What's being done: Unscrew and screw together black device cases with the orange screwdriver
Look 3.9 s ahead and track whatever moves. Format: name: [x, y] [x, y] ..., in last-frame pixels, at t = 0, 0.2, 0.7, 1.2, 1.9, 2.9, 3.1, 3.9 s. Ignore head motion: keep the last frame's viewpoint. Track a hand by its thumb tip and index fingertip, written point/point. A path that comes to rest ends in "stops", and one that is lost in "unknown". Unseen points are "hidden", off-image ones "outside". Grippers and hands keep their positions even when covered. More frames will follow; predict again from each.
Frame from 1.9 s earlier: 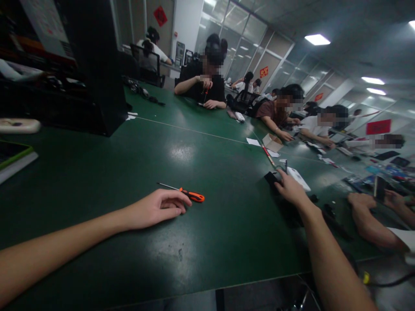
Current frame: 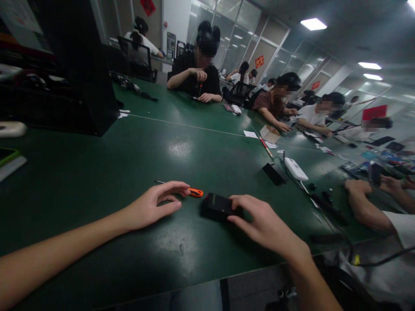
orange and black screwdriver: [190, 191] [190, 191] [186, 183] [217, 172] [215, 181] [216, 180] [217, 181] [206, 190]
black device cover plate: [219, 204] [183, 205] [187, 206] [186, 206] [186, 206] [185, 206] stops
black device case with green circuit board: [218, 213] [183, 212] stops
left hand: [181, 203]/[189, 188] [181, 211]/[189, 191] [185, 212]/[192, 197] [185, 212]/[193, 198] [184, 216]/[191, 195] stops
right hand: [232, 217]/[233, 212] [194, 217]/[197, 209] [196, 187]/[194, 182] [220, 171]/[218, 169] [212, 181]/[205, 184] [215, 181]/[198, 174] [215, 179]/[197, 173] [200, 193]/[190, 192]

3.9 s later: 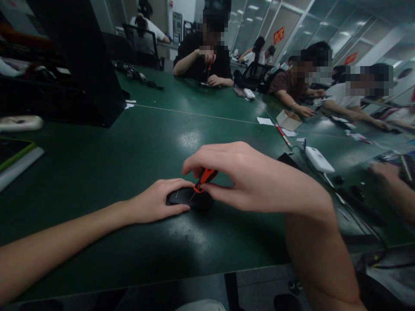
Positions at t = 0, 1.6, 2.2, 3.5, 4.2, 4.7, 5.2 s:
orange and black screwdriver: [202, 182] [239, 187] [239, 185] [217, 181] [204, 182] [207, 180] [205, 171]
black device cover plate: [188, 197] [187, 198] [188, 198] [189, 198] [186, 196] [184, 189] [178, 165]
black device case with green circuit board: [191, 206] [193, 208] [193, 208] [195, 206] [192, 205] [186, 199] [186, 199]
left hand: [189, 206]/[196, 189] [190, 205]/[196, 190] [189, 205]/[197, 190] [188, 203]/[196, 191] [188, 201]/[194, 188] [187, 194]/[191, 183] [175, 165]/[182, 165]
right hand: [202, 185]/[190, 184] [249, 189]/[239, 193] [251, 186]/[236, 191] [215, 189]/[213, 183] [205, 187]/[204, 182] [205, 186]/[205, 181] [205, 176]/[205, 172]

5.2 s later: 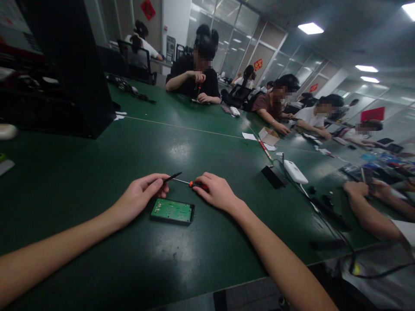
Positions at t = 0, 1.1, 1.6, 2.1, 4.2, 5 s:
black device cover plate: [168, 179] [161, 179] [174, 200] [170, 211] [294, 202] [292, 202]
black device case with green circuit board: [172, 212] [186, 208] [296, 204] [295, 211] stops
left hand: [165, 178]/[172, 178] [162, 172]/[170, 180] [177, 201]/[182, 191] [177, 215]/[184, 196] [107, 179]/[109, 156] [166, 208]/[178, 199]
right hand: [194, 188]/[194, 185] [193, 218]/[189, 194] [289, 204]/[294, 193] [181, 220]/[171, 212] [298, 206]/[295, 199] [292, 206]/[290, 192]

